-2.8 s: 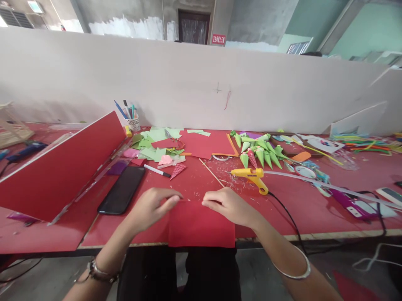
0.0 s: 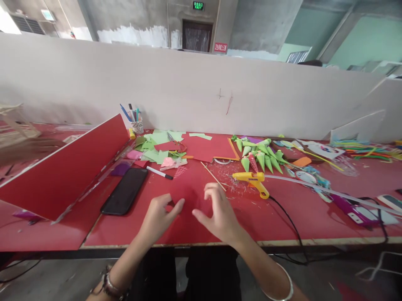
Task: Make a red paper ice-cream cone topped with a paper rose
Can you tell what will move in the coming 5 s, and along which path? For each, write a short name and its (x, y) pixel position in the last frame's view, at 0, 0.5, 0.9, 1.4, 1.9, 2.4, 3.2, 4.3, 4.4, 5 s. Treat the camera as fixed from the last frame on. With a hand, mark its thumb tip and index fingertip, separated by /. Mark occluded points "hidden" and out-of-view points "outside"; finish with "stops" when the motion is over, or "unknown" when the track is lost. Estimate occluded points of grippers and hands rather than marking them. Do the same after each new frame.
red paper sheet: (187, 214) (191, 220) (194, 205) (202, 215) (202, 220) (204, 220) (209, 221) (211, 214) (211, 213) (205, 215)
red paper half-sheet: hidden hidden hidden hidden hidden hidden (172, 220) (165, 199) stops
left hand: (184, 200)/(179, 210) (197, 226)/(194, 216) (167, 192)/(169, 200) (179, 206)/(188, 197) (184, 202)/(190, 190) (184, 202)/(190, 190) (188, 217)/(195, 202) (197, 216)/(203, 193) (201, 220)/(204, 192) (198, 213)/(202, 193)
right hand: (197, 208)/(204, 200) (183, 239)/(189, 215) (218, 191)/(218, 202) (219, 199)/(220, 187) (218, 211)/(215, 207) (223, 214)/(217, 215) (223, 221)/(219, 221) (236, 222)/(218, 209) (233, 222)/(217, 210) (211, 208)/(213, 213)

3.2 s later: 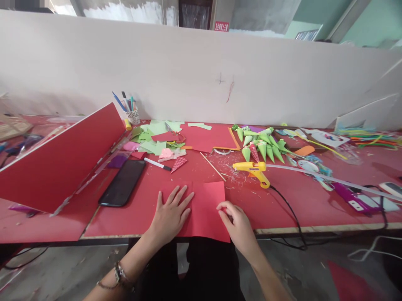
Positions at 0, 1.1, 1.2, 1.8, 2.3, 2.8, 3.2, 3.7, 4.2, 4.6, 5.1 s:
red paper sheet: (209, 211) (210, 204) (211, 204) (204, 206) (200, 202) (199, 202) (198, 201) (199, 200) (199, 199) (200, 198) (205, 196)
red paper half-sheet: (171, 211) (164, 190) stops
left hand: (187, 208)/(194, 193) (196, 207)/(202, 184) (200, 211)/(203, 183) (197, 203)/(201, 184) (201, 210)/(202, 186) (200, 211)/(202, 186) (199, 214)/(201, 185) (198, 217)/(203, 185) (196, 219)/(208, 202) (194, 221)/(208, 200) (190, 221)/(207, 200)
right hand: (223, 211)/(218, 211) (236, 212)/(217, 199) (232, 212)/(216, 200) (210, 199)/(212, 203) (208, 191)/(211, 196) (207, 190)/(211, 195) (208, 189)/(211, 195) (207, 189)/(211, 194) (207, 189)/(210, 194) (208, 189)/(210, 192) (205, 228)/(195, 219)

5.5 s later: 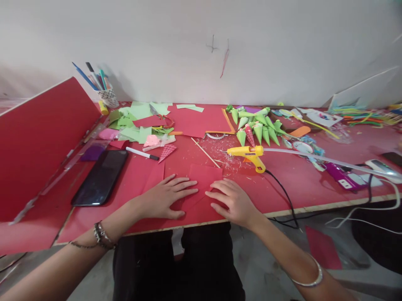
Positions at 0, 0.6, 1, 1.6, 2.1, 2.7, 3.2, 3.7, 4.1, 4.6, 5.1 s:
left hand: (185, 214)/(200, 191) (183, 215)/(200, 191) (186, 217)/(203, 186) (202, 198)/(207, 173) (192, 184)/(210, 177) (187, 210)/(196, 203) (191, 205)/(189, 204) (188, 200)/(178, 204) (183, 196)/(184, 189) (198, 223)/(204, 201) (175, 221)/(186, 205)
right hand: (212, 204)/(205, 195) (229, 187)/(221, 181) (217, 187)/(211, 173) (210, 186)/(204, 174) (224, 193)/(213, 185) (215, 208)/(203, 202) (207, 201)/(205, 202) (204, 196)/(207, 194) (205, 193)/(208, 195) (205, 192)/(207, 192) (206, 193)/(206, 184)

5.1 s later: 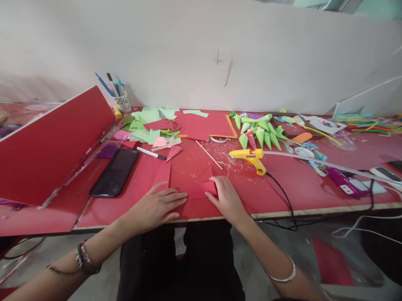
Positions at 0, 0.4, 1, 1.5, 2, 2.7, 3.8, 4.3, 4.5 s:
red paper sheet: (197, 187) (199, 186) (199, 187) (197, 190) (200, 187) (202, 193) (203, 196) (210, 189) (212, 177)
left hand: (179, 214)/(189, 201) (177, 216)/(188, 200) (175, 214)/(186, 201) (191, 200)/(194, 191) (197, 193)/(198, 182) (195, 172)/(190, 178) (188, 185)/(179, 194) (187, 176)/(178, 190) (190, 177)/(191, 180)
right hand: (208, 191)/(208, 183) (189, 220)/(188, 198) (221, 211)/(218, 197) (204, 195)/(200, 191) (204, 194)/(201, 183) (208, 174)/(209, 183) (220, 177)/(217, 183) (210, 186)/(208, 171) (213, 176)/(214, 179)

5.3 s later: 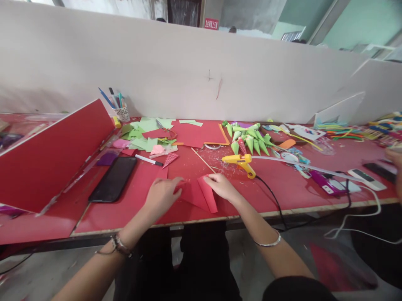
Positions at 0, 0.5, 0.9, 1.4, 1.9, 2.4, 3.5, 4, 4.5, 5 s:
red paper sheet: (200, 195) (202, 197) (201, 198) (201, 200) (202, 203) (202, 205) (198, 201) (189, 201) (190, 202) (194, 207)
small red paper strip: hidden hidden hidden hidden hidden (218, 198) (211, 186) (161, 142) (168, 134) (168, 134)
left hand: (180, 188)/(183, 180) (194, 193)/(198, 184) (195, 193)/(198, 182) (194, 195)/(198, 185) (198, 202)/(202, 187) (198, 201)/(202, 187) (201, 188)/(202, 196) (156, 147)/(155, 151) (176, 186)/(186, 162) (186, 239)/(201, 202)
right hand: (205, 177)/(211, 187) (209, 182)/(207, 177) (209, 184)/(205, 181) (213, 187)/(208, 187) (212, 193)/(208, 187) (216, 198)/(214, 195) (211, 193)/(205, 191) (195, 202)/(196, 180) (201, 196)/(196, 181) (201, 197)/(202, 201)

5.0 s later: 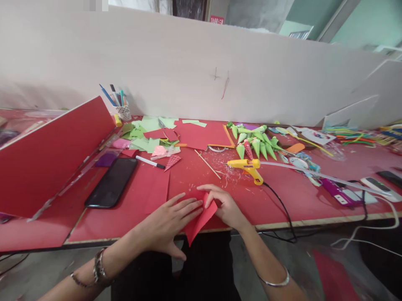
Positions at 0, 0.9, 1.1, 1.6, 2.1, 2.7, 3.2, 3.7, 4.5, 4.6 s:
red paper sheet: (198, 216) (199, 207) (199, 204) (197, 204) (197, 204) (197, 204) (198, 204) (201, 206) (199, 203) (198, 202)
left hand: (188, 252)/(205, 211) (190, 212)/(186, 217) (188, 207)/(181, 214) (187, 205)/(181, 210) (186, 214)/(197, 198) (179, 217)/(199, 195) (179, 216)/(199, 195) (177, 217)/(198, 195) (184, 213)/(196, 188) (187, 215)/(196, 194)
right hand: (205, 205)/(207, 210) (211, 204)/(212, 211) (209, 200)/(214, 208) (209, 198)/(213, 206) (210, 198)/(212, 204) (210, 199)/(208, 196) (192, 230)/(186, 217) (223, 220)/(215, 211) (209, 208)/(206, 194) (210, 206)/(204, 195)

